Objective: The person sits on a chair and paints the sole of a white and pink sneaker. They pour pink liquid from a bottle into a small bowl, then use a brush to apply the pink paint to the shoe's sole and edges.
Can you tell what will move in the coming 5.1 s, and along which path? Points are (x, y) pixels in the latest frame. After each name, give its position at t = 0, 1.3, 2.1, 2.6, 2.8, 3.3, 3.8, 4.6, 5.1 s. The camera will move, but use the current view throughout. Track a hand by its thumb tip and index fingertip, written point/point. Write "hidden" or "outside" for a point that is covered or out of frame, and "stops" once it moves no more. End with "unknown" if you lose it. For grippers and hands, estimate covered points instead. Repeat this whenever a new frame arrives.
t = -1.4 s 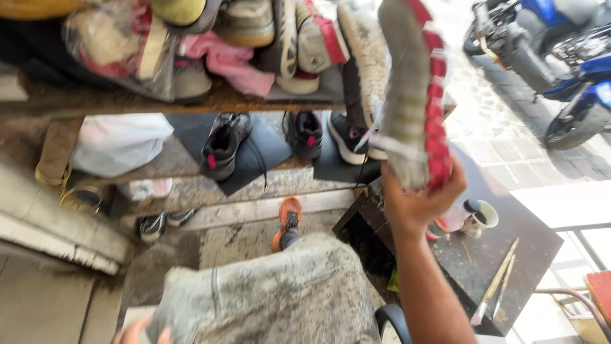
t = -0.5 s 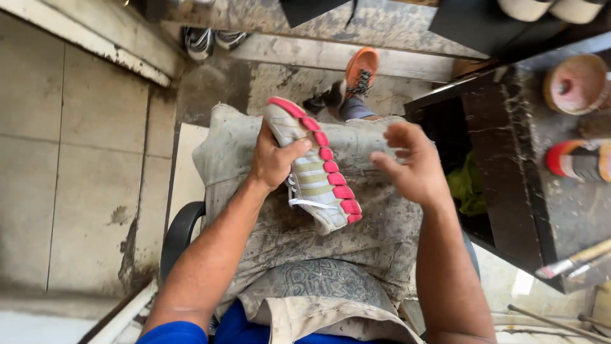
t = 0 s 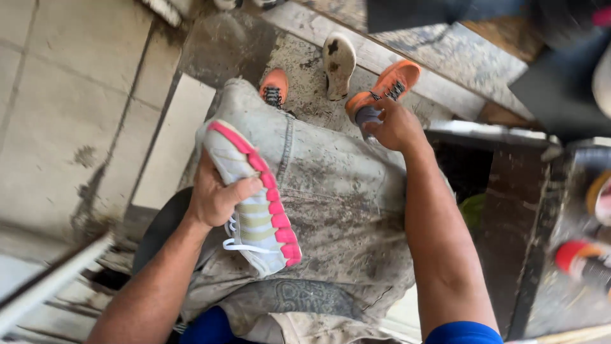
white and pink sneaker: (253, 199) (166, 195) (233, 188) (250, 199) (255, 195) (254, 183) (257, 188) (380, 261) (384, 274)
dark sneaker with beige sole: (338, 65) (285, 70) (310, 99) outside hidden hidden hidden hidden hidden
left hand: (259, 185)/(246, 156) (173, 190)/(180, 171) (231, 174)/(203, 131) (234, 169)/(208, 135) (236, 164)/(219, 134) (236, 160)/(221, 129) (239, 155)/(226, 132) (407, 254)/(414, 192) (412, 289)/(418, 218)
right hand: (366, 127)/(376, 110) (306, 108)/(308, 98) (337, 102)/(335, 95) outside unknown

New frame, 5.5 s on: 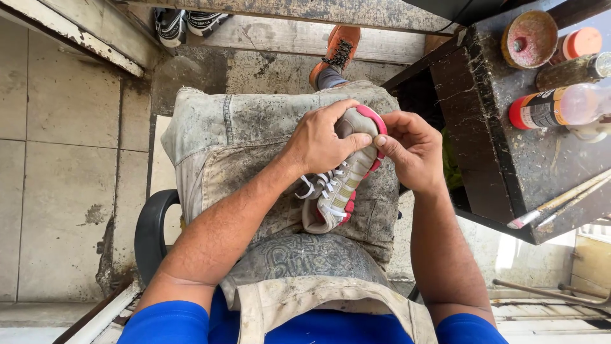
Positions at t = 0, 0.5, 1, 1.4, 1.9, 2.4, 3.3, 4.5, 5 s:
white and pink sneaker: (344, 170) (349, 177) (351, 179) (353, 181) (357, 183) (366, 164) (348, 179) (361, 145) (374, 152)
left hand: (370, 138)/(362, 104) (370, 141)/(364, 111) (373, 144)/(363, 115) (377, 145)/(367, 117) (383, 150)/(377, 119) (382, 198)/(342, 189) (380, 216)/(382, 203) (366, 188)/(366, 187) (384, 222)/(370, 192)
right hand: (374, 137)/(380, 117) (379, 123)/(384, 111) (395, 109)/(393, 102) (397, 107)/(393, 100) (397, 108)/(395, 98) (411, 199)/(444, 201) (415, 200)/(426, 194) (418, 159)/(425, 153) (423, 180)/(431, 169)

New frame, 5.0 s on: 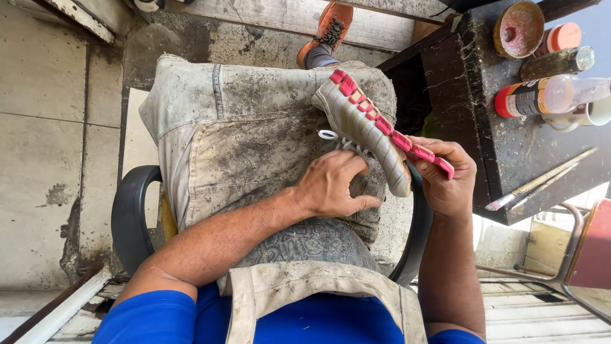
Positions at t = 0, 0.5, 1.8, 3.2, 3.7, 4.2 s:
white and pink sneaker: (370, 132) (361, 134) (328, 107) (324, 121) (328, 137) (323, 125)
left hand: (379, 200)/(365, 172) (361, 132)/(343, 129) (339, 127)/(298, 103) (336, 130)/(294, 62) (330, 131)/(314, 81) (326, 119)/(299, 72)
right hand: (418, 160)/(426, 150) (405, 186)/(410, 172) (338, 175)/(344, 144) (328, 174)/(346, 130) (331, 180)/(340, 138) (348, 175)/(352, 181)

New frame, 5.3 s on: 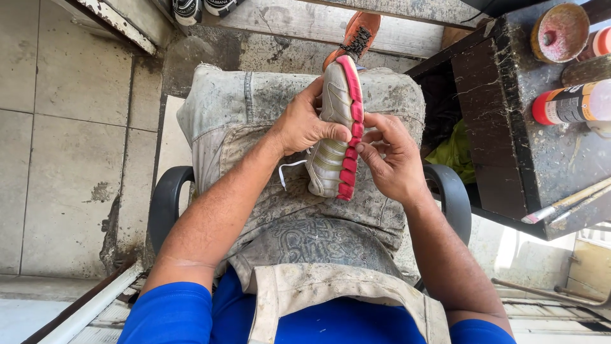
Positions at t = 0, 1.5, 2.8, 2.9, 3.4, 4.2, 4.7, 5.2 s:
white and pink sneaker: (337, 129) (341, 153) (312, 167) (312, 167) (312, 167) (312, 167) (312, 167) (326, 165)
clear bottle of pink liquid with black cap: (580, 103) (580, 103) outside outside outside outside hidden hidden
small brown bowl with pink-stained inside: (560, 32) (560, 32) (560, 32) (560, 32) (560, 32) (552, 35) (557, 129) (552, 134)
left hand: (349, 138)/(341, 78) (359, 159)/(391, 101) (323, 141)/(326, 95) (318, 133)/(321, 89) (290, 133)/(291, 92) (291, 135)/(295, 91) (291, 147)/(298, 103) (312, 164)/(325, 122)
right hand: (358, 143)/(364, 113) (410, 152)/(413, 129) outside outside outside (541, 59)/(537, 57) (552, 146)/(551, 140) (548, 164)/(574, 145)

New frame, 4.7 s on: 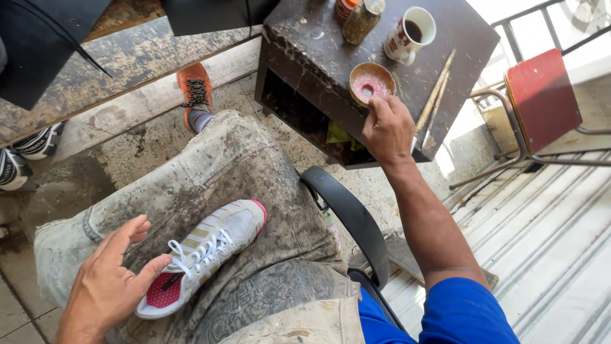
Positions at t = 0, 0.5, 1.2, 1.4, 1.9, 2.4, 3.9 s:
white and pink sneaker: (202, 257) (213, 248) (215, 246) (207, 242) (215, 241) (212, 244) (194, 253)
left hand: (164, 261)/(143, 218) (187, 268)/(173, 224) (232, 238)/(218, 185) (224, 219)/(200, 169) (227, 214)/(204, 175) (228, 228)/(204, 176) (213, 235)/(191, 181)
right hand: (373, 105)/(369, 101) (378, 122)/(379, 100) (274, 218)/(262, 196) (255, 216)/(236, 187) (241, 219)/(237, 190) (237, 235)/(230, 185) (236, 244)/(229, 204)

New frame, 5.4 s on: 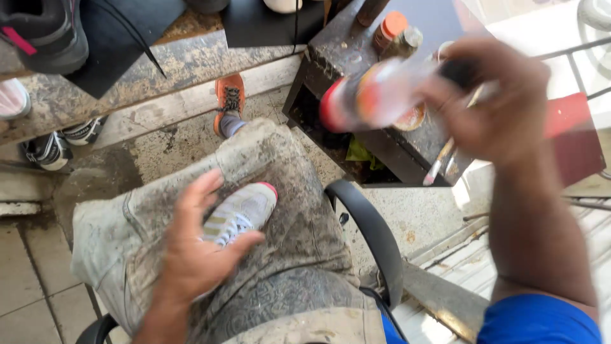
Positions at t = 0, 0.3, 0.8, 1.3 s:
clear bottle of pink liquid with black cap: (387, 94) (308, 260) (302, 289) (308, 288)
left hand: (259, 239)/(213, 173) (313, 266)/(290, 227) (314, 322)/(305, 277) (300, 336)/(307, 287)
right hand: (418, 81)/(443, 58) (313, 270)/(330, 252) (302, 258)/(318, 252) (325, 256)/(323, 254)

